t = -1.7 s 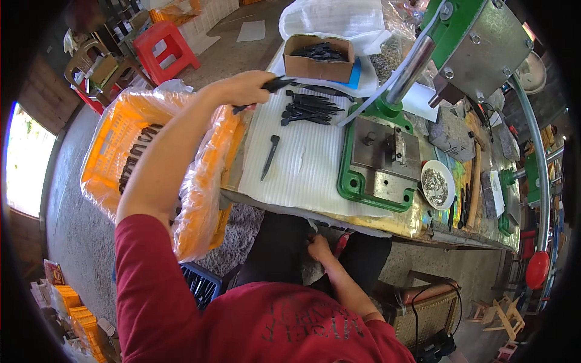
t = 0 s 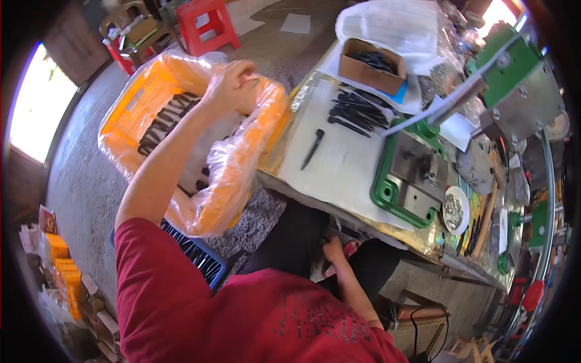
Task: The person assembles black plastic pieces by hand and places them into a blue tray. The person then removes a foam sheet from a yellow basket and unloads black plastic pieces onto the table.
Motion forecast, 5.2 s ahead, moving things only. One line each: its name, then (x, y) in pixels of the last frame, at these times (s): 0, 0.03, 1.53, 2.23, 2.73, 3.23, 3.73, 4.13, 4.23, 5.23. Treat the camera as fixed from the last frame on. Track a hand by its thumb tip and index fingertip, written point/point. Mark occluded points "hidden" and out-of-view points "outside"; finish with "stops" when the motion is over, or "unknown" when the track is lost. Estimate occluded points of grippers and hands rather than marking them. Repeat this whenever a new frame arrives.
left hand: (260, 82)/(260, 66) (244, 86)/(243, 72) (251, 143)/(265, 123) (250, 140)/(261, 124) (254, 133)/(259, 119) (253, 134)/(257, 119) (255, 132)/(258, 121) (249, 136)/(254, 120) (247, 135)/(252, 119) (230, 130)/(231, 122)

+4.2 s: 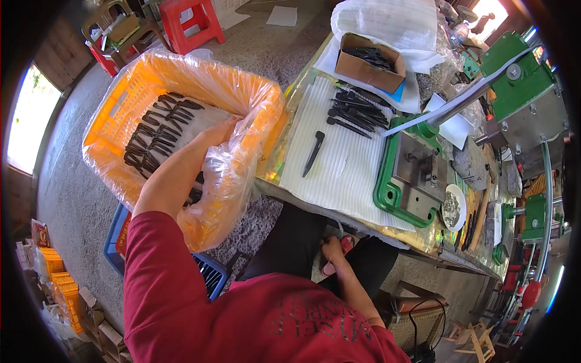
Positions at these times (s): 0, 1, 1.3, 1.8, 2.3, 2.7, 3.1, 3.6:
bunch of black plastic pieces: hidden (229, 124) (195, 104) (334, 101) (371, 117) (369, 118) (371, 120) (382, 124)
left hand: (242, 135)/(246, 118) (225, 130)/(225, 121) (188, 113)/(188, 103) (318, 103)/(325, 94) (363, 122)/(372, 109) (363, 126)/(370, 108) (367, 119)/(370, 110) (376, 110)/(383, 100)

